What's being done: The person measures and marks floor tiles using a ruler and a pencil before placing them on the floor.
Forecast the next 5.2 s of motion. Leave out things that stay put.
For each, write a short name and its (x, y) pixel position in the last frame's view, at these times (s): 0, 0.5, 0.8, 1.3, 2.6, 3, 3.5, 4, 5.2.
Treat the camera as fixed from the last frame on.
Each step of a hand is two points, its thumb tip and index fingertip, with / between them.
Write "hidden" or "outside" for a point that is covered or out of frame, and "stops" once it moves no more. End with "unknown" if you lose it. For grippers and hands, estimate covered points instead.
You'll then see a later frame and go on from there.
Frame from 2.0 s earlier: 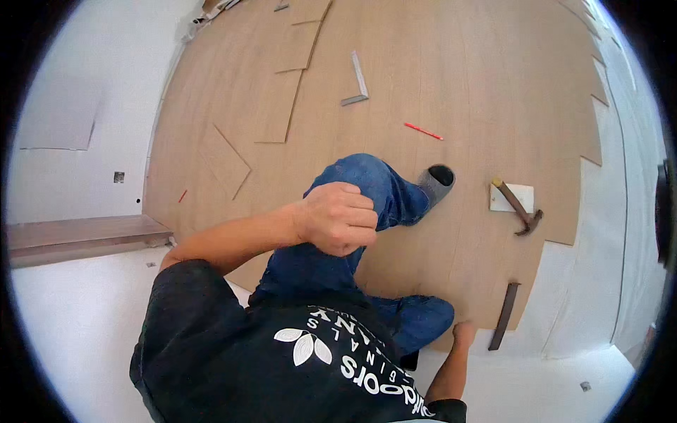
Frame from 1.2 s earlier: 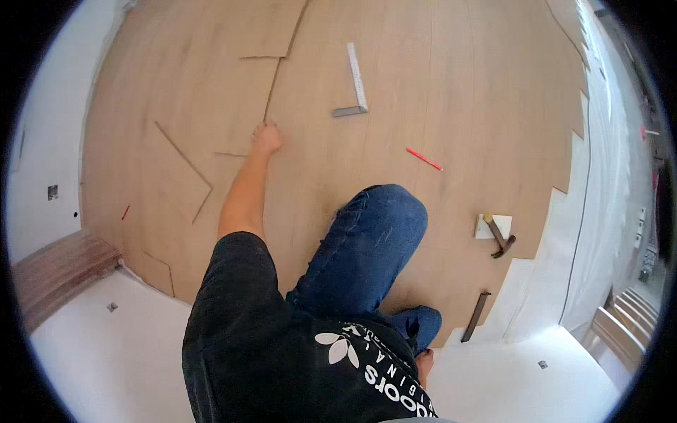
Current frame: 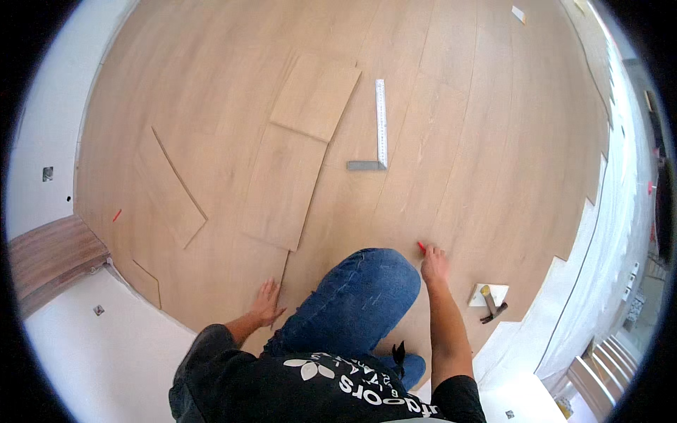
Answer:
red pencil: (422, 247) (429, 291) (414, 321) (416, 334) (455, 358) (457, 356) (428, 337) (426, 362) (425, 384)
short wood-look plank: (315, 97) (309, 125) (323, 127) (434, 177) (549, 252) (504, 305) (446, 323) (410, 343) (418, 360)
long wood-look plank: (260, 273) (274, 296) (274, 296) (274, 296) hidden hidden hidden hidden hidden
dark metal pull bar: (454, 369) (454, 369) (454, 369) (454, 369) (461, 351) (459, 354) (437, 344) (456, 365) (456, 365)
left hand: (284, 307)/(277, 285) (293, 124)/(263, 119) (308, 128)/(276, 113) (426, 169)/(415, 134) (596, 302)/(588, 289) (543, 331)/(536, 319) (488, 333)/(478, 323) (447, 346)/(447, 329) (423, 350)/(439, 338)
right hand: (427, 257)/(429, 250) (427, 300)/(431, 295) (413, 328)/(417, 323) (412, 342)/(418, 338) (447, 364)/(450, 362) (449, 362)/(450, 361) (419, 344)/(422, 340) (418, 365)/(424, 362) (430, 381)/(429, 375)

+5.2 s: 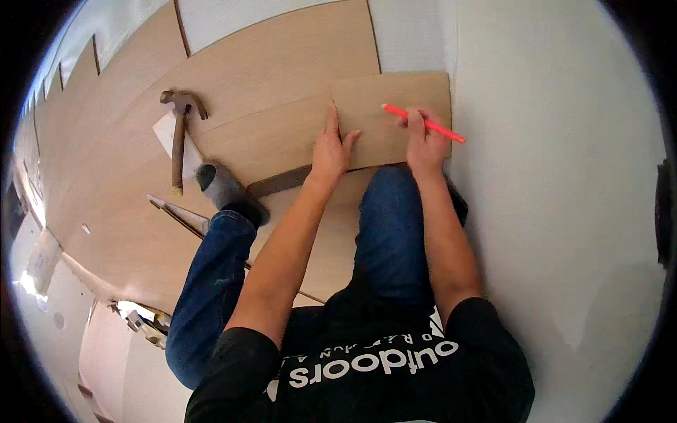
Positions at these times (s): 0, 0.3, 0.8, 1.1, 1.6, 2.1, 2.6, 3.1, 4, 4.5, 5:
red pencil: (423, 123) (431, 90) (422, 81) (422, 75) (421, 73) (423, 74) (425, 77) (441, 124) (399, 132) stops
short wood-look plank: (389, 121) (385, 121) (388, 123) (391, 124) (388, 125) (388, 125) (390, 123) (379, 109) outside outside outside
left hand: (356, 134)/(328, 107) (356, 134)/(328, 107) (359, 139)/(330, 111) (360, 139)/(331, 110) (359, 139)/(329, 110) (359, 140)/(331, 111) (360, 139)/(331, 110) (333, 106)/(331, 104) outside outside outside
right hand: (413, 111)/(405, 109) (403, 79)/(403, 76) (394, 80)/(397, 76) (393, 80)/(397, 78) (391, 79)/(396, 78) (392, 79)/(396, 79) (392, 82)/(398, 81) (414, 102)/(414, 98) (396, 121)/(396, 111) stops

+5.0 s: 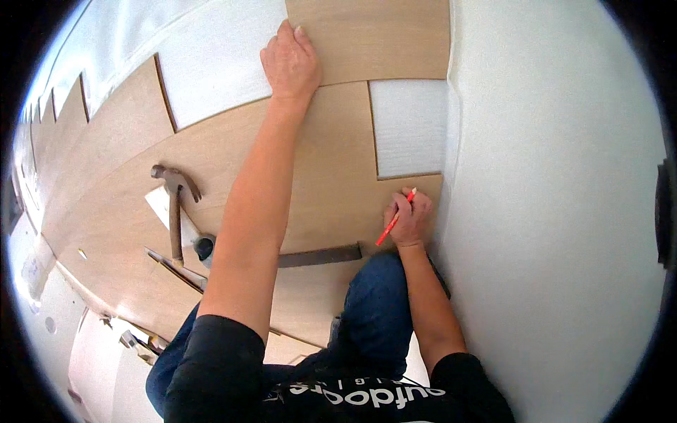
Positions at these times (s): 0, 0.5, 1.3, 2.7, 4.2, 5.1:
red pencil: (396, 217) (401, 217) (424, 77) (421, 76) (283, 252) (217, 229)
short wood-look plank: (372, 36) (379, 52) (378, 46) (382, 48) (253, 265) (194, 228)
metal try square: (178, 266) (178, 266) (178, 266) (178, 266) (192, 240) (166, 252)
left hand: (302, 32)/(292, 25) (301, 25)/(292, 22) (305, 29)/(293, 23) (305, 26)/(294, 22) (217, 268)/(204, 264) (183, 276)/(180, 272)
right hand: (394, 202)/(394, 194) (400, 200)/(401, 190) (384, 82)/(383, 75) (382, 80)/(384, 75) (268, 250)/(273, 248) (208, 233)/(209, 222)

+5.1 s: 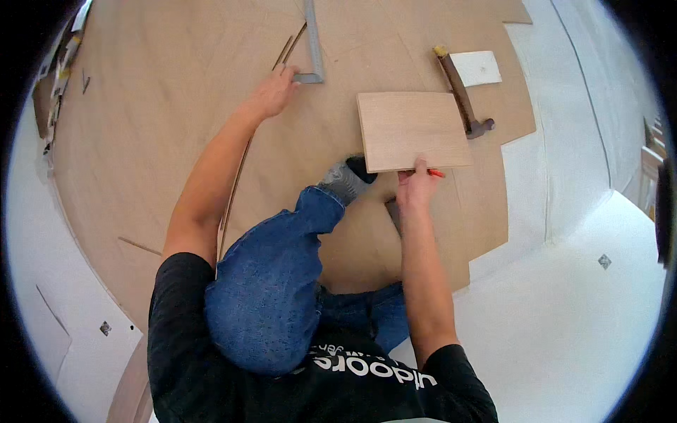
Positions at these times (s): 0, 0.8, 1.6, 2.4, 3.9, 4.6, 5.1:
red pencil: (435, 172) (414, 196) (411, 215) (385, 203) (384, 204) (384, 203) (423, 172)
short wood-look plank: (413, 130) (379, 104) stops
metal try square: (315, 48) (380, 107) stops
dark metal pull bar: (395, 215) (395, 215) (416, 202) (421, 227) stops
left hand: (296, 84)/(294, 74) (355, 157)/(357, 142) (356, 156)/(359, 144) (371, 157)/(378, 126) (372, 156)/(381, 117) stops
right hand: (423, 157)/(426, 153) (412, 185)/(420, 182) (408, 211)/(420, 199) (380, 203)/(388, 188) (379, 203)/(387, 188) (380, 203)/(387, 187) (407, 159)/(409, 155)

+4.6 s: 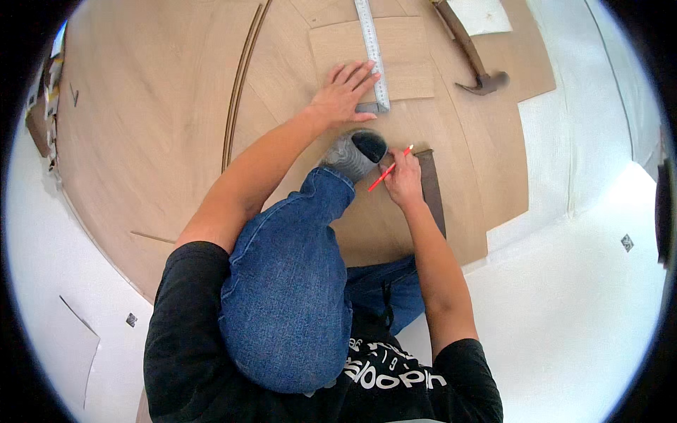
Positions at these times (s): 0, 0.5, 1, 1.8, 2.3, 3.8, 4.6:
red pencil: (390, 168) (430, 134) (400, 39) (461, 132) (487, 78) (452, 249) (459, 231)
long wood-look plank: (214, 82) (214, 82) (214, 82) (214, 82) (214, 82) (236, 125) (573, 327)
metal try square: (374, 61) (371, 62) (370, 57) (376, 64) outside stops
claw hammer: (467, 47) (467, 47) (467, 47) (467, 47) (466, 50) (410, 53) (410, 53)
left hand: (372, 118)/(378, 76) (372, 118)/(379, 76) (375, 117)/(380, 75) (374, 115)/(380, 75) (306, 66)/(289, 35) (182, 115)/(185, 111) (541, 158)/(545, 137)
right hand: (385, 168)/(392, 151) (410, 119)/(413, 115) (394, 34)/(394, 32) (452, 130)/(454, 117) (474, 81)/(484, 74) (447, 248)/(456, 241) (484, 222)/(473, 220)

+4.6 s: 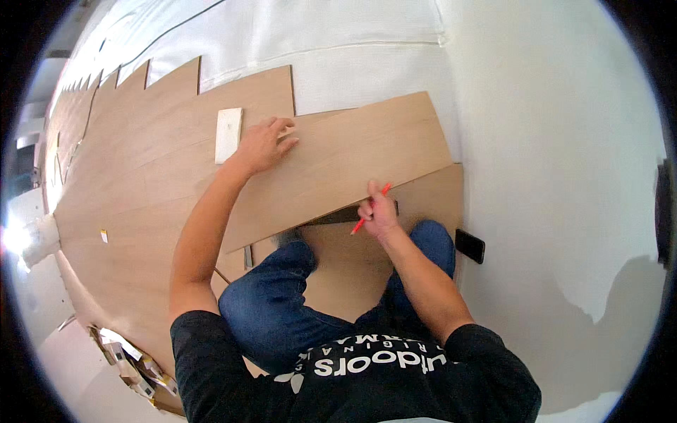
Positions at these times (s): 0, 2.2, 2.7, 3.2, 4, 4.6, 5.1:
red pencil: (371, 208) (391, 203) (339, 118) (327, 105) (325, 104) (327, 103) (431, 183)
long wood-look plank: (333, 164) (329, 109) (274, 104) (270, 104) (264, 101) (268, 103) (324, 114)
left hand: (292, 139)/(286, 126) (279, 132)/(277, 150) (281, 130)/(278, 153) (284, 130)/(282, 153) (283, 129)/(280, 153) (283, 131)/(279, 154) (276, 133)/(283, 146)
right hand: (373, 181)/(370, 191) (396, 178)/(387, 183) (327, 115)/(332, 116) (312, 111)/(316, 111) (312, 110)/(315, 112) (315, 111)/(317, 114) (428, 176)/(420, 180)

